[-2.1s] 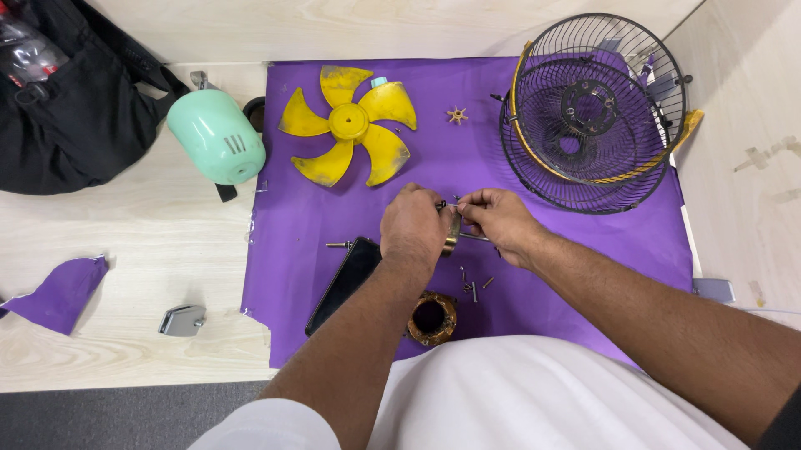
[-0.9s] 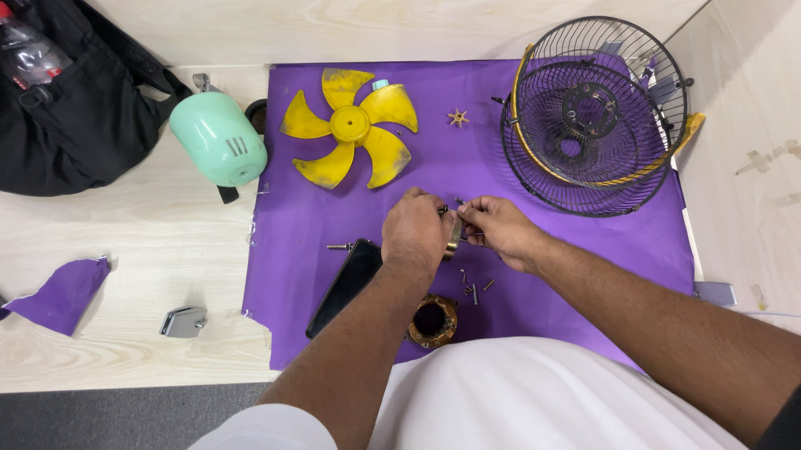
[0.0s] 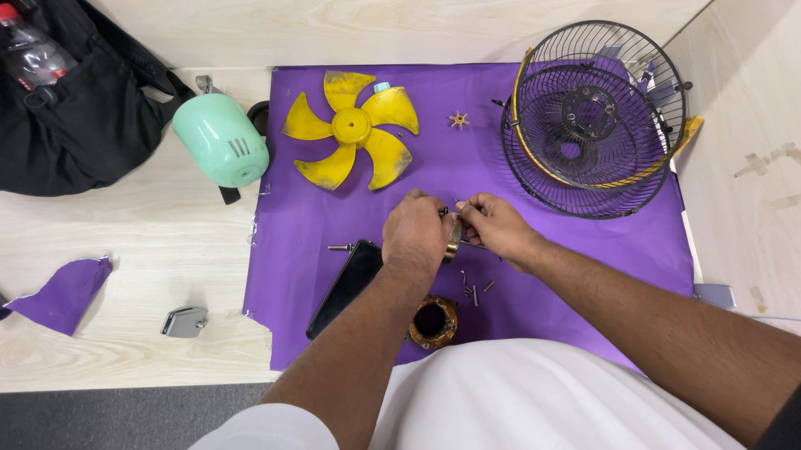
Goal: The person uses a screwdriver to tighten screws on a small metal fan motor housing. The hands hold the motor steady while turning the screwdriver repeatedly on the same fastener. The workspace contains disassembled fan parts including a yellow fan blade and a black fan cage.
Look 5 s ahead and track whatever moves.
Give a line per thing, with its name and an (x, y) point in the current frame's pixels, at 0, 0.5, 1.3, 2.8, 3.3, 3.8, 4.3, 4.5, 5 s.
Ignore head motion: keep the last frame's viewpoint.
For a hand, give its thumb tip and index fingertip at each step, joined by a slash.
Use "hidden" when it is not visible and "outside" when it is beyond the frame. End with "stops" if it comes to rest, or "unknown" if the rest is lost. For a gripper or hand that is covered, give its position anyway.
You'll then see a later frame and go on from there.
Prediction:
metal fan motor housing with shaft: (451, 236) (451, 237) (451, 237) (446, 229) (437, 227) (427, 206) (419, 210) (414, 211) (417, 202)
black-handled screwdriver: hidden hidden hidden (505, 225) (508, 228) (511, 193) (516, 168) (527, 164) (533, 178)
left hand: (451, 219)/(438, 211) (452, 221)/(439, 211) (453, 221)/(438, 214) (457, 244)/(434, 204) (452, 240)/(423, 205) (441, 217)/(406, 186) (431, 217)/(396, 189) (425, 215)/(392, 189) (420, 203)/(392, 177)
right hand: (459, 207)/(460, 219) (461, 207)/(461, 221) (463, 210)/(466, 219) (477, 208)/(474, 204) (507, 244)/(513, 222) (509, 207)/(517, 205) (524, 193)/(523, 178) (539, 185)/(540, 173) (549, 197)/(552, 172)

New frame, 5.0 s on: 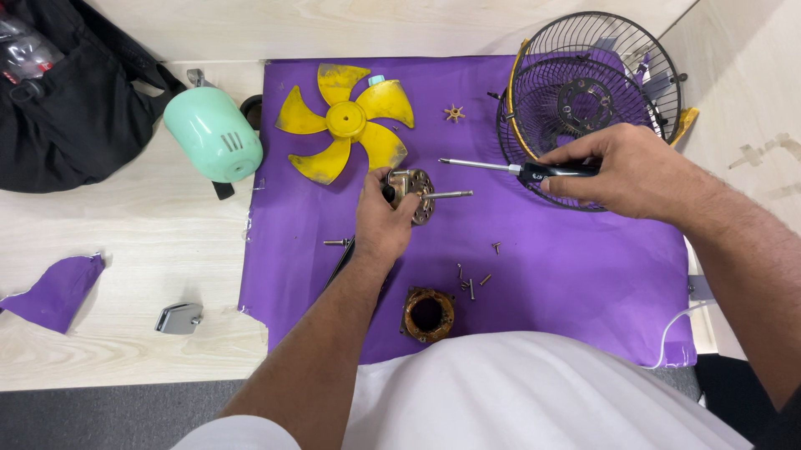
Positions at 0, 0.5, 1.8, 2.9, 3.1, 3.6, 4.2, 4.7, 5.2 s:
metal fan motor housing with shaft: (412, 196) (424, 187) (427, 186) (420, 211) (420, 211) (419, 210) stops
black-handled screwdriver: (526, 171) (513, 171) (509, 173) (501, 202) (500, 206) (499, 201) (497, 190) stops
small metal screw: hidden (417, 161) (417, 160) (425, 195) (424, 195) (423, 194) stops
left hand: (414, 197)/(386, 172) (424, 191)/(403, 162) (426, 190)/(405, 162) (430, 222)/(402, 188) (428, 222)/(401, 190) (427, 221)/(399, 188) (424, 219)/(395, 189) stops
right hand: (542, 190)/(545, 165) (530, 192)/(530, 168) (528, 193)/(527, 172) (523, 219)/(527, 202) (526, 231)/(532, 205) (533, 221)/(535, 192) (534, 202)/(543, 185) (539, 195)/(544, 175) (531, 199)/(543, 172)

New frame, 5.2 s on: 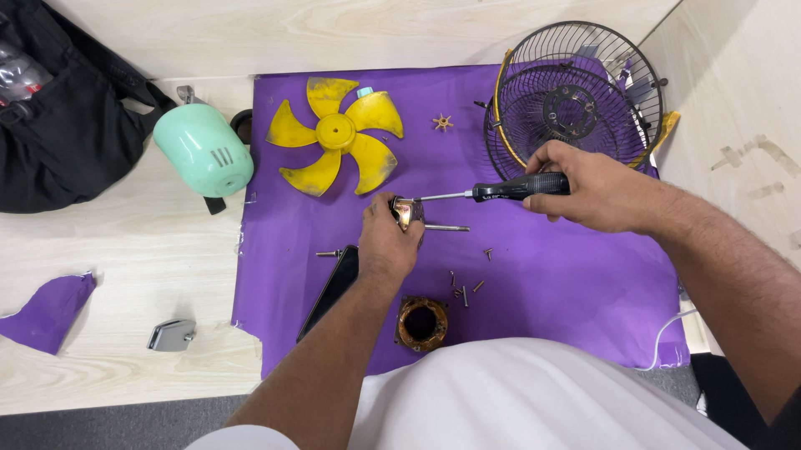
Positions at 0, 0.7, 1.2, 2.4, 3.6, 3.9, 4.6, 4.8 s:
metal fan motor housing with shaft: (407, 216) (409, 217) (420, 229) stops
left hand: (416, 226)/(386, 197) (419, 226)/(388, 197) (428, 233)/(401, 206) (428, 231)/(395, 203) (429, 236)/(395, 209) stops
right hand: (521, 204)/(533, 178) (518, 202)/(526, 181) (517, 184)/(534, 171) (520, 193)/(536, 189) (523, 206)/(532, 187) (520, 206)/(528, 182) (529, 211)/(530, 185) (521, 202)/(531, 190)

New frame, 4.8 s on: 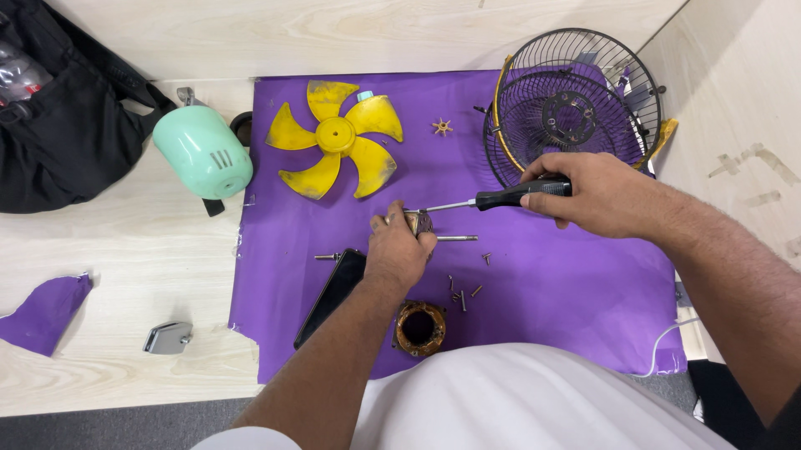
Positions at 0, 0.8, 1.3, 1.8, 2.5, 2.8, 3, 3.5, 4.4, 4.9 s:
right hand: (519, 203)/(529, 191) (520, 194)/(537, 185) (516, 199)/(529, 188) (517, 211)/(526, 192) (519, 201)/(535, 182) (519, 209)/(528, 183) (515, 195)/(528, 186) (519, 212)/(522, 182) (517, 208)/(526, 190) (517, 219)/(523, 195)

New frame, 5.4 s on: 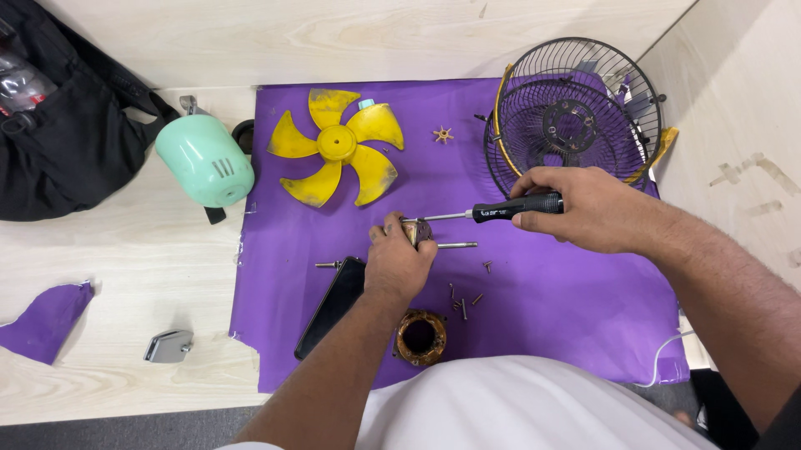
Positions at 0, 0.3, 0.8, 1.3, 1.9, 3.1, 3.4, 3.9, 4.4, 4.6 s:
metal fan motor housing with shaft: (417, 234) (417, 233) (417, 232) (417, 234) (416, 235) (418, 240) (418, 241) (418, 236) (421, 201) (425, 190)
black-handled screwdriver: (484, 212) (487, 214) (485, 213) (485, 213) (484, 214) (487, 233) (495, 212) (488, 200) (506, 186) (507, 177)
left hand: (427, 245)/(393, 216) (427, 244)/(393, 215) (426, 246)/(393, 215) (428, 246)/(395, 216) (428, 247)/(394, 217) (431, 253)/(398, 221) (430, 253)/(399, 222) (429, 245)/(394, 217) (424, 205)/(393, 175) (425, 190)/(398, 162)
right hand: (512, 224)/(520, 203) (511, 220)/(522, 204) (516, 232)/(521, 205) (509, 221)/(521, 205) (514, 228)/(521, 203) (508, 224)/(521, 217) (523, 203)/(538, 201) (518, 227)/(504, 225) (531, 207)/(536, 189) (537, 198)/(540, 179)

